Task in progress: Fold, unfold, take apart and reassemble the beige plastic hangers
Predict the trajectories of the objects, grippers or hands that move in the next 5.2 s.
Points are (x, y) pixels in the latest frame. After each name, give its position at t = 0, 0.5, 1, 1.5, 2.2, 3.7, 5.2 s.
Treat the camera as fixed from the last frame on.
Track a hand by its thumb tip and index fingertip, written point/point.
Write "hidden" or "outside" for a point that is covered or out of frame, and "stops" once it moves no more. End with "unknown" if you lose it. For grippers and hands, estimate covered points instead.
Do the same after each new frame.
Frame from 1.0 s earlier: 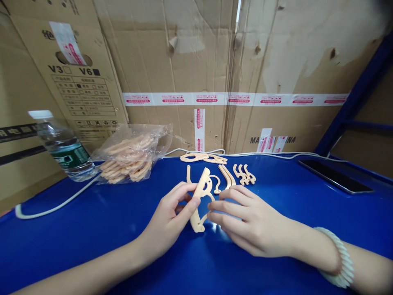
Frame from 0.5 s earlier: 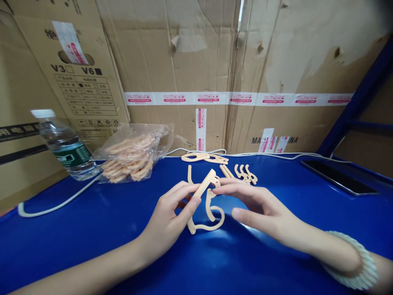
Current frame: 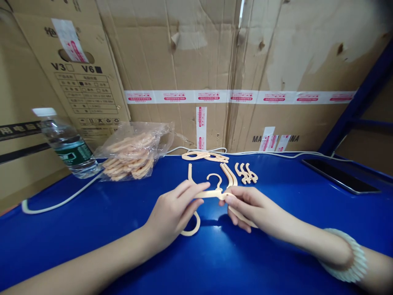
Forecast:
beige folding hanger body: (200, 196) (200, 222) (189, 208) (185, 222) (199, 213) (184, 180) (185, 181)
beige hanger hook: (196, 227) (191, 242) (188, 233) (208, 227) (222, 196) (213, 177) (213, 175)
small beige hanger extension: (238, 213) (242, 236) (230, 186) (250, 172) stops
left hand: (201, 199)/(209, 187) (209, 217)/(205, 218) (201, 198)/(205, 205) (202, 185)/(205, 193) (196, 185)/(191, 167) (190, 189)/(197, 189) (215, 244)/(200, 245)
right hand: (222, 196)/(222, 206) (216, 214)/(224, 233) (233, 188)/(239, 205) (254, 174)/(239, 177) (221, 239)/(220, 229) (219, 189)/(213, 189) (224, 246)/(220, 256)

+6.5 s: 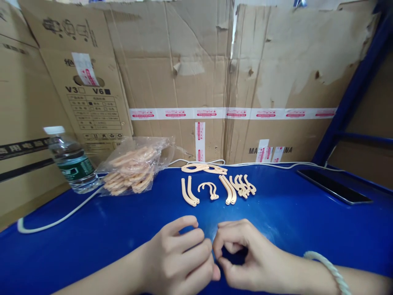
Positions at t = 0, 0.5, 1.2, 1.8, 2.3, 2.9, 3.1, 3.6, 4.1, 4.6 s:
beige folding hanger body: (216, 170) (216, 170) (216, 170) (212, 165) (236, 174) (226, 228) (220, 227) (194, 206) (203, 235) (197, 265)
small beige hanger extension: hidden hidden hidden hidden hidden hidden hidden (219, 207) (249, 192) (253, 228)
left hand: (220, 265)/(202, 267) (207, 239)/(215, 238) (202, 234)/(210, 233) (201, 232)/(210, 231) (196, 222)/(199, 233) (213, 243)/(207, 233) (214, 230)/(212, 226) (190, 197)/(193, 203) (213, 221)/(210, 234) (217, 235)/(219, 250)
right hand: (225, 264)/(225, 267) (224, 179)/(233, 183) (224, 162)/(227, 160) (216, 163)/(217, 162) (241, 167)/(238, 162) (230, 213)/(226, 206) (228, 226)/(224, 210) (234, 195)/(237, 203) (227, 217)/(228, 210) (231, 230)/(219, 237)

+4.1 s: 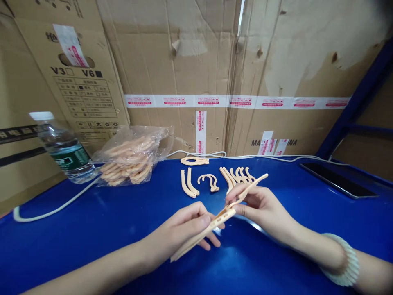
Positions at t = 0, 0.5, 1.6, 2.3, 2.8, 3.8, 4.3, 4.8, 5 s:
beige folding hanger body: (203, 233) (195, 264) (194, 277) (189, 234) (192, 229) (190, 225) (198, 222) (197, 210) (193, 207)
small beige hanger extension: (253, 185) (257, 223) (261, 285) (254, 161) (251, 174) (255, 174) stops
curved beige hanger arm: hidden hidden hidden hidden (206, 229) (207, 216) (222, 197) (245, 199) (248, 192)
beige hanger hook: hidden hidden hidden (195, 235) (200, 237) (204, 226) (209, 220) (209, 209) (204, 203)
left hand: (214, 216)/(210, 228) (217, 229)/(219, 243) (216, 235)/(210, 255) (207, 199)/(212, 200) (202, 198)/(208, 194) (200, 193)/(204, 188) (210, 203)/(214, 201) (202, 193)/(207, 206) (199, 189)/(203, 202)
right hand: (229, 210)/(229, 204) (231, 224)/(219, 231) (233, 255)/(233, 263) (254, 173)/(249, 157) (250, 175)/(245, 169) (219, 262)/(202, 259) (222, 234)/(218, 237) (224, 224)/(228, 232) (229, 211)/(228, 214)

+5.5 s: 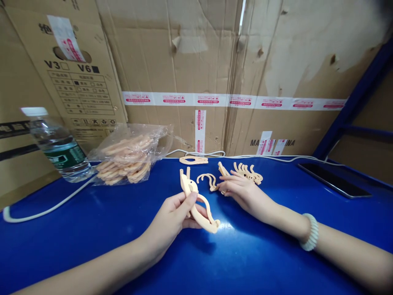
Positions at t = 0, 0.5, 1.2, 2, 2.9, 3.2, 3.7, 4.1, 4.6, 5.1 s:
beige folding hanger body: (195, 209) (195, 208) (195, 209) (195, 206) (200, 206) (197, 204) (196, 197) (203, 214) (205, 222) (201, 220)
small beige hanger extension: hidden hidden hidden hidden hidden (204, 192) (234, 191) (236, 216) (242, 238) (238, 212)
beige hanger hook: (207, 205) (206, 203) (206, 203) (205, 202) (212, 207) (220, 226) (214, 228) (203, 246) (198, 260) (197, 266)
left hand: (203, 190)/(205, 202) (202, 189)/(205, 202) (201, 188)/(204, 201) (207, 202)/(208, 197) (208, 207)/(208, 188) (203, 204)/(206, 186) (198, 199)/(206, 188) (207, 216)/(214, 199) (214, 223)/(207, 224) (209, 216)/(202, 226)
right hand: (225, 191)/(218, 193) (226, 194)/(217, 195) (227, 193)/(220, 196) (232, 192)/(222, 188) (229, 221)/(211, 214) (231, 219)/(217, 215) (232, 192)/(232, 186) (223, 215)/(225, 224) (220, 221)/(224, 239) (226, 217)/(235, 235)

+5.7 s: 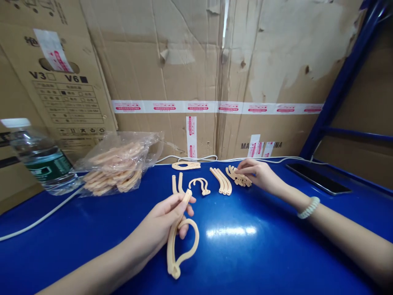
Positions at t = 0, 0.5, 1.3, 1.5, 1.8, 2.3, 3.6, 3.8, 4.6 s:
beige folding hanger body: (173, 231) (174, 220) (182, 215) (180, 211) (168, 221) (167, 216) (166, 194) (168, 195) (170, 186)
beige hanger hook: (195, 238) (201, 206) (217, 195) (217, 215) (218, 210) (218, 210) (221, 200) (220, 198) (205, 178)
left hand: (192, 197)/(195, 201) (179, 189)/(180, 191) (181, 198)/(180, 179) (199, 229)/(207, 220) (201, 236)/(200, 243) (196, 232)/(197, 247) (171, 202)/(178, 204) (170, 202)/(179, 199) (195, 229)/(198, 194)
right hand: (242, 171)/(233, 174) (228, 196)/(214, 189) (210, 232)/(206, 221) (210, 239)/(207, 225) (207, 244)/(210, 232) (207, 255)/(206, 241) (215, 210)/(213, 208) (216, 207)/(212, 204) (211, 191)/(203, 190)

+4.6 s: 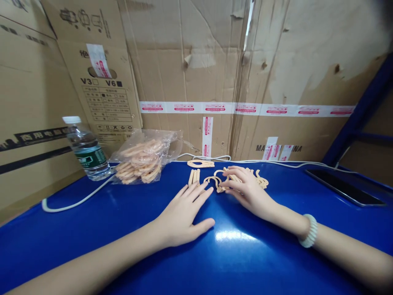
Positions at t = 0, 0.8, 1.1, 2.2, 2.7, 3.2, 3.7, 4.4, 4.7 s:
left hand: (212, 221)/(214, 190) (210, 227)/(216, 198) (211, 224)/(211, 194) (207, 221)/(214, 193) (208, 221)/(215, 193) (206, 204)/(210, 182) (202, 168)/(202, 161) (208, 167)/(208, 161) (209, 166)/(210, 160)
right hand: (228, 189)/(220, 187) (226, 181)/(218, 174) (256, 187)/(247, 175) unknown

